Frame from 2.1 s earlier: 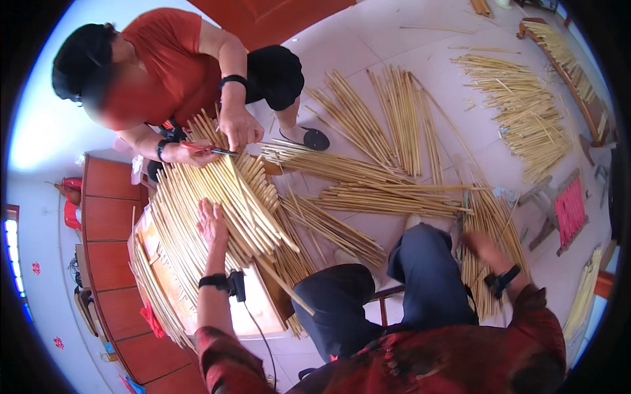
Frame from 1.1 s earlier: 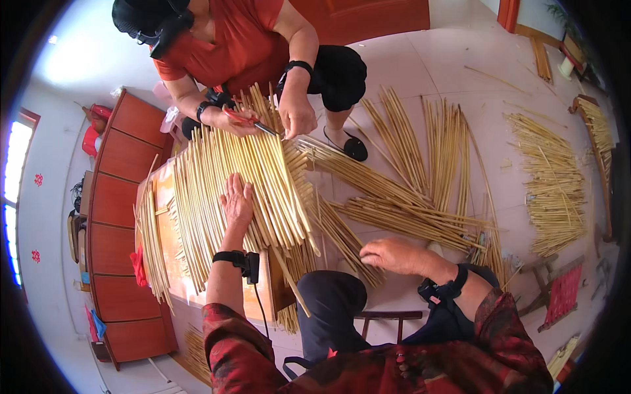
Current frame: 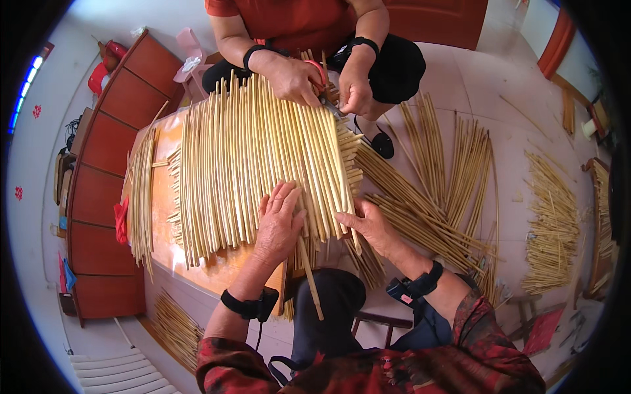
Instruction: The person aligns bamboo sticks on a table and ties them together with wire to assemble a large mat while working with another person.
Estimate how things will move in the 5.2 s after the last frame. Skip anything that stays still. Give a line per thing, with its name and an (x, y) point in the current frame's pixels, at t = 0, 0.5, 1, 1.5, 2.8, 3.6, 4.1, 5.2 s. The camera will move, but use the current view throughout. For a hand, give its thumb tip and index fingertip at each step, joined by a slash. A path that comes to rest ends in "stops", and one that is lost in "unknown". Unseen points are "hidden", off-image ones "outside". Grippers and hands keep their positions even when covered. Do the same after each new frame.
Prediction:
mat of bamboo sticks: (264, 169) (267, 163) (258, 155) (261, 152) (261, 167) (271, 152) (266, 158) (276, 160)
left hand: (301, 214)/(296, 190) (301, 210)/(298, 186) (245, 190)/(230, 176) (229, 204)/(212, 193) (314, 205)/(312, 179) (327, 176)/(324, 145) (331, 135)/(324, 112) (323, 141)/(316, 116)
right hand: (340, 215)/(335, 212) (345, 216)/(337, 213) (371, 201)/(355, 204) (349, 211)/(342, 211) (356, 204)/(348, 203) (340, 210)/(343, 219) (379, 195)/(372, 199) (363, 211)/(356, 209)

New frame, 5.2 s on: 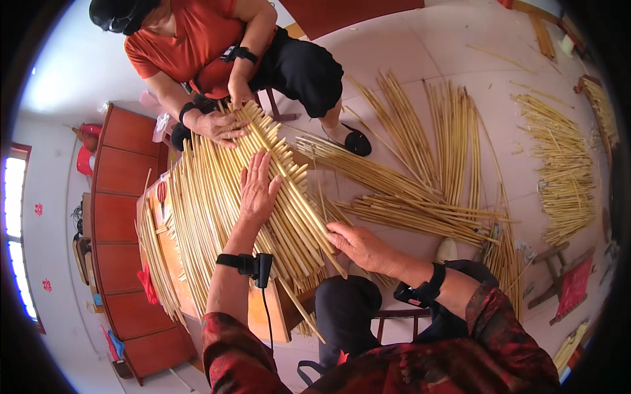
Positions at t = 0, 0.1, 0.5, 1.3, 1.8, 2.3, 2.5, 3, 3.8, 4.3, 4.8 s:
mat of bamboo sticks: (242, 212) (244, 207) (246, 202) (237, 204) (237, 204) (237, 204) (237, 204) (237, 204) (220, 220) (244, 234) (235, 223)
left hand: (280, 177)/(267, 154) (280, 178)/(267, 153) (272, 179)/(265, 156) (242, 186)/(232, 165) (255, 187)/(238, 165) (250, 192)/(232, 172) (254, 194)/(236, 171) (280, 198)/(264, 172) (276, 223)/(251, 227) (273, 215)/(247, 222) (273, 216)/(247, 223)
right hand: (330, 238)/(328, 235) (333, 238)/(333, 233) (360, 225)/(358, 213) (441, 217)/(442, 196) (418, 235)/(406, 215) (433, 238)/(427, 218) (432, 234)/(423, 218) (417, 219)/(405, 205) (261, 184)/(243, 193) (262, 205)/(243, 213) (263, 205)/(241, 214)

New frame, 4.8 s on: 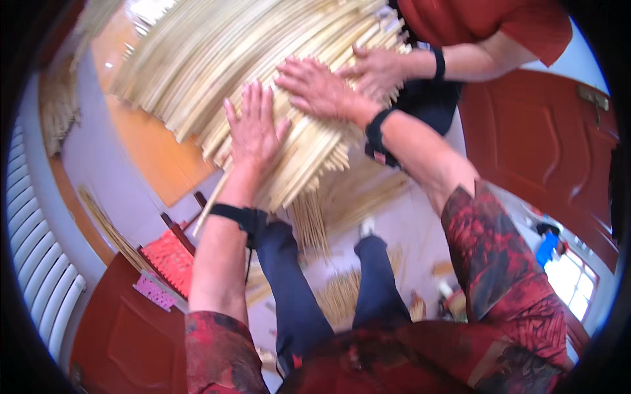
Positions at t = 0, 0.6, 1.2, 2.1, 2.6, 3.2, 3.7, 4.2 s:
mat of bamboo sticks: (261, 74) (264, 58) (264, 67) (267, 62) (275, 96) (277, 98) (271, 81) (259, 67)
left hand: (285, 119)/(266, 87) (259, 96)/(234, 73) (241, 95)/(213, 74) (250, 96)/(222, 75) (242, 86)/(215, 65) (243, 81)/(216, 61) (249, 86)/(219, 66) (230, 71)/(195, 64)
right hand: (293, 101)/(276, 78) (290, 107)/(276, 81) (285, 109)/(272, 82) (275, 106)/(264, 75) (308, 116)/(310, 82) (321, 122)/(320, 92) (293, 120)/(286, 88) (292, 126)/(283, 92)

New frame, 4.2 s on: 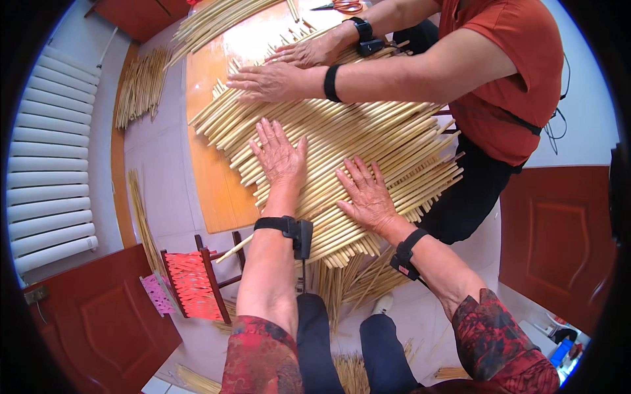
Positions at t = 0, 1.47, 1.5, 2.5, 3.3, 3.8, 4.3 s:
mat of bamboo sticks: (325, 143) (338, 144) (338, 142) (328, 138) (343, 141) (337, 155) (324, 158)
left hand: (301, 139)/(273, 121) (314, 184)/(298, 156) (316, 182)/(300, 155) (285, 131)/(266, 109) (292, 113)/(277, 91) (297, 106)/(279, 84) (306, 140)/(293, 111)
right hand: (340, 203)/(340, 171) (373, 193)/(380, 166) (378, 192)/(386, 166) (334, 209)/(327, 182) (328, 188)/(334, 152) (331, 180)/(337, 146) (330, 181)/(335, 146)

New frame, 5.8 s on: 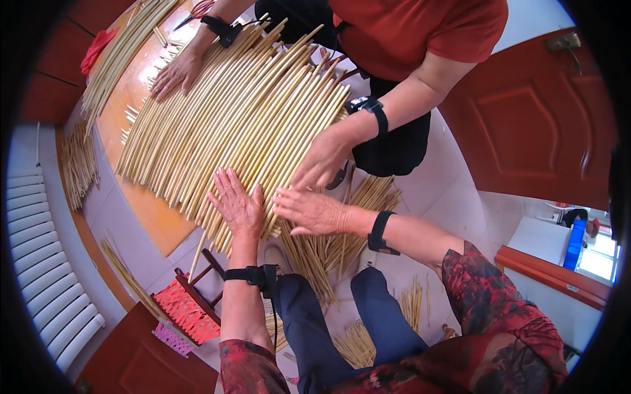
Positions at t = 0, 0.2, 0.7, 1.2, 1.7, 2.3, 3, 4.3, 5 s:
mat of bamboo sticks: (237, 133) (238, 132) (233, 146) (234, 146) (234, 147) (237, 148) (234, 149) stops
right hand: (292, 225)/(277, 199) (294, 256)/(279, 238) (329, 259)/(320, 249) (321, 216)/(310, 209) (324, 220)/(314, 215) (301, 194)/(303, 183) (298, 183)/(302, 183) (296, 188)/(300, 184) (298, 178)/(302, 181)

